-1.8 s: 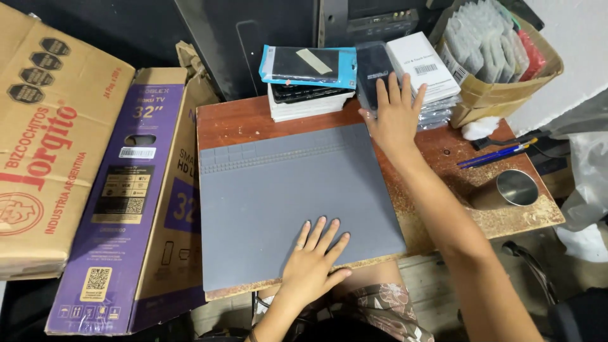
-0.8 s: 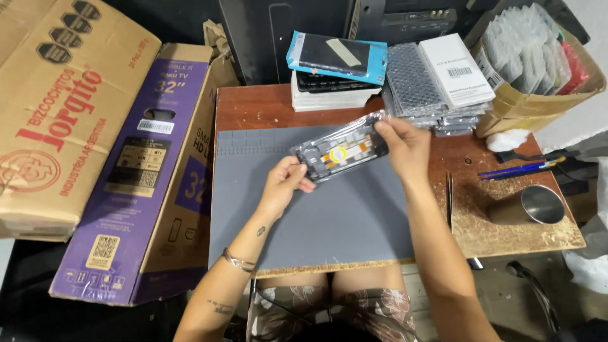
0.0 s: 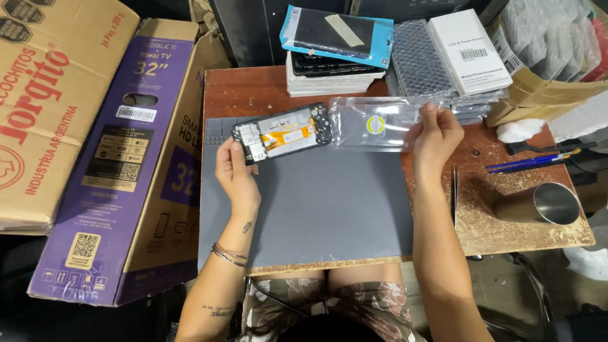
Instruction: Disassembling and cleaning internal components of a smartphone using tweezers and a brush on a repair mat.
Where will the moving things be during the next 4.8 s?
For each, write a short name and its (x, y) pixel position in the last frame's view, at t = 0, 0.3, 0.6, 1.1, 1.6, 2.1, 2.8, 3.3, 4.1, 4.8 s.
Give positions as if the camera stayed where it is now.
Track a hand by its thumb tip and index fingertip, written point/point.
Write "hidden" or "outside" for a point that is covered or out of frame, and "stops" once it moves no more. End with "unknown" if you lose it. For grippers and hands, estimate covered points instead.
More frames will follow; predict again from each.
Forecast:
black phone screen assembly with orange cable: (282, 133) (276, 132) (297, 138) (277, 150) (292, 159) (289, 160) (305, 169) (309, 175) (299, 167) (298, 166)
clear plastic sleeve with yellow sticker: (382, 124) (351, 153) (342, 161) stops
metal tweezers: (455, 195) (455, 195) (455, 195) (455, 195) (459, 200) (411, 145) (371, 148) (358, 150) (349, 159) (350, 156)
left hand: (234, 145)/(239, 137) (226, 146)/(233, 136) (245, 147)/(255, 138) (286, 157)/(274, 144) (301, 170)/(299, 161) (298, 170)/(296, 160) (278, 156)/(308, 158) (289, 160)/(294, 184) (277, 156)/(277, 178) (278, 161)/(281, 180)
right hand: (428, 103)/(415, 114) (381, 123)/(381, 132) (369, 130)/(357, 126) (311, 184)/(315, 185) (468, 214)/(470, 203) (434, 142)/(441, 140) (386, 143)/(375, 142) (370, 146)/(360, 148) (355, 155)/(350, 158) (358, 152)/(352, 155)

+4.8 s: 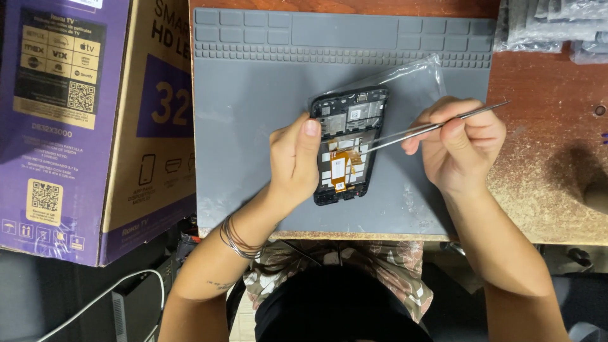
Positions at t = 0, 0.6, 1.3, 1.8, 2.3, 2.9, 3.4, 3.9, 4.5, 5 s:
black phone screen assembly with orange cable: (347, 145) (348, 146) (349, 149) (350, 150) (353, 150) (355, 149) (355, 148) (351, 145) (348, 145) (359, 140)
metal tweezers: (433, 126) (414, 143) (437, 139) (465, 135) (457, 143) (446, 157) (444, 173) (425, 170) (426, 169) (417, 144)
left hand: (311, 124)/(311, 150) (313, 126)/(334, 130) (315, 127)/(314, 153) (312, 125)/(310, 155) (318, 131)/(315, 156) (321, 135)/(316, 157) (321, 137)/(319, 159) (318, 133)/(316, 155) (312, 129)/(309, 156) (319, 120)/(331, 140)
right hand: (451, 124)/(433, 121) (427, 140)/(414, 141) (458, 145)/(442, 138) (465, 141)/(482, 135) (455, 145)/(473, 144) (449, 164)/(461, 164) (442, 185)/(447, 179) (430, 178)/(430, 180) (430, 177)/(431, 178) (414, 158)/(426, 154)

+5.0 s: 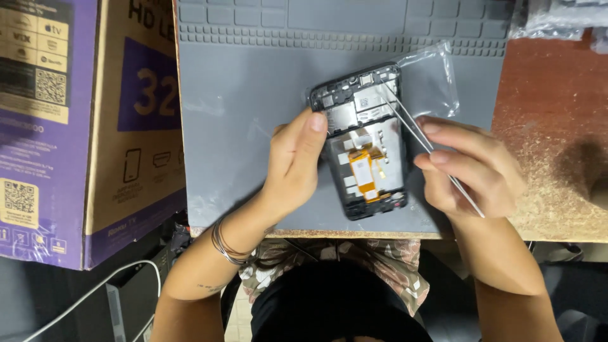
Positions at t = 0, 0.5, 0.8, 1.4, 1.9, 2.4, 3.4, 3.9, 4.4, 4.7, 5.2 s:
black phone screen assembly with orange cable: (364, 141) (380, 139) (383, 142) (385, 146) (379, 141) (372, 146) (374, 150) (377, 146) (393, 120) stops
metal tweezers: (431, 150) (441, 157) (460, 155) (473, 157) (472, 152) (480, 153) (441, 168) (440, 171) (410, 176) (413, 175) (425, 170)
left hand: (319, 119)/(332, 140) (335, 140)/(357, 129) (336, 141)/(358, 138) (338, 144)/(348, 153) (341, 145)/(347, 158) (333, 141)/(323, 159) (330, 135)/(332, 160) (334, 138)/(344, 159) (358, 151)/(367, 134) (358, 153)/(370, 129) (358, 152)/(371, 124)
right hand: (424, 162)/(438, 157) (427, 167)/(449, 157) (452, 166)/(473, 160) (470, 168)/(488, 167) (469, 160)/(488, 159) (476, 159)/(496, 160) (435, 172)/(447, 170) (433, 173)/(446, 171) (403, 181)/(421, 185) (407, 180)/(424, 184) (417, 172)/(434, 174)

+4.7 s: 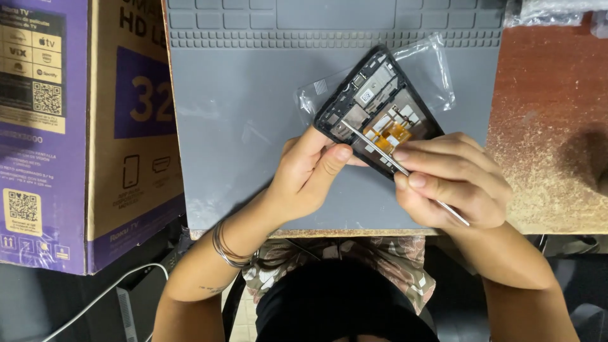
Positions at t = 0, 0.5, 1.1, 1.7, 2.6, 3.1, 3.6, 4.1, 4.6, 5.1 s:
black phone screen assembly with orange cable: (382, 118) (381, 118) (380, 114) (381, 117) (376, 124) (375, 182) (365, 180) (364, 181) (363, 179) (364, 150)
metal tweezers: (403, 171) (415, 165) (413, 161) (402, 174) (447, 158) (473, 133) (457, 131) (455, 130) (456, 126) (481, 106)
left hand: (346, 150)/(359, 126) (345, 150)/(360, 121) (345, 149)/(358, 126) (336, 150)/(358, 138) (335, 148)/(350, 153) (362, 158)/(373, 141) (365, 154)/(376, 141) (365, 154)/(375, 143) (365, 154)/(375, 143) (338, 127)/(349, 109)
right hand: (397, 176)/(414, 180) (406, 167)/(423, 170) (409, 166)/(423, 167) (401, 179)/(413, 179) (448, 160)/(460, 154) (497, 130)/(486, 122) (471, 124)/(467, 124) (464, 128)/(461, 125) (467, 123)/(461, 121) (518, 100)/(509, 92)

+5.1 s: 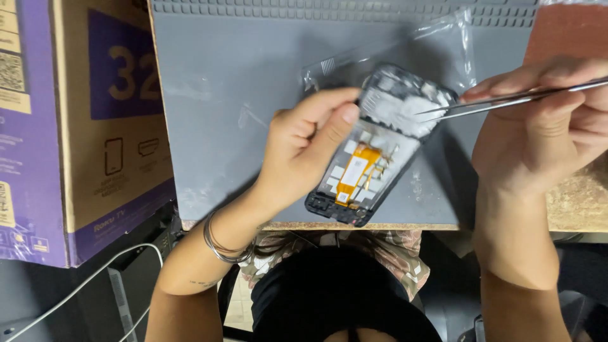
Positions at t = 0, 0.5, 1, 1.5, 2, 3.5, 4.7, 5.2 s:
black phone screen assembly with orange cable: (378, 145) (338, 104) (337, 96) (322, 94) (330, 97) (316, 89) (321, 85) (335, 98)
metal tweezers: (518, 100) (436, 134) (452, 158) (430, 175) (451, 162) (408, 180) (453, 153) (473, 119)
left hand: (350, 117)/(364, 96) (285, 73)/(325, 62) (286, 72)/(364, 63) (262, 80)/(311, 50) (279, 92)/(320, 54) (277, 91)/(310, 53) (263, 92)/(311, 47) (282, 109)/(329, 66)
right hand: (567, 95)/(553, 85) (444, 139)/(434, 124) (426, 174)/(438, 148) (420, 190)/(428, 182) (447, 178)/(465, 166) (400, 193)/(414, 186) (458, 165)/(468, 145) (499, 126)/(497, 112)

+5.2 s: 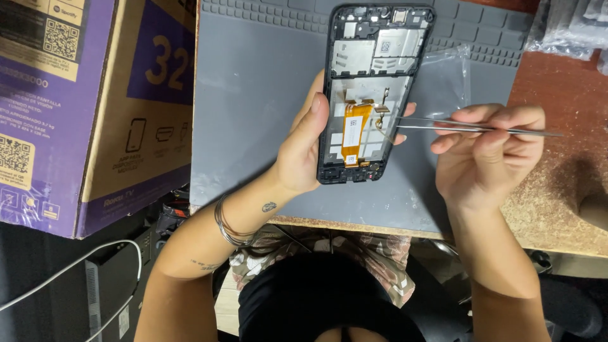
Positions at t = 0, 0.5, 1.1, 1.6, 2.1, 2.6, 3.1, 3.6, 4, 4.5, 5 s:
black phone screen assembly with orange cable: (368, 95) (366, 93) (370, 93) (372, 96) (374, 98) (349, 107) (352, 113) (350, 108) (357, 108) stops
metal tweezers: (475, 128) (470, 137) (465, 135) (466, 137) (465, 138) (465, 109) (458, 90) (461, 127) (405, 133) (389, 139) (392, 136)
left hand: (323, 98)/(364, 69) (321, 98)/(360, 69) (325, 100)/(364, 67) (326, 98)/(365, 72) (330, 105)/(368, 70) (369, 115)/(347, 69) (371, 127)/(348, 65) (361, 128)/(350, 69) (357, 110)/(354, 72) (341, 91)/(354, 63) (340, 87)/(356, 59)
right hand: (497, 134)/(495, 124) (475, 148)/(483, 134) (470, 139)/(479, 133) (468, 144)/(478, 132) (463, 143)/(473, 133) (479, 99)/(451, 100) (459, 93)/(442, 95) (463, 118)/(436, 134) (411, 133)/(404, 129) (392, 137)/(387, 137) (394, 136)/(390, 138)

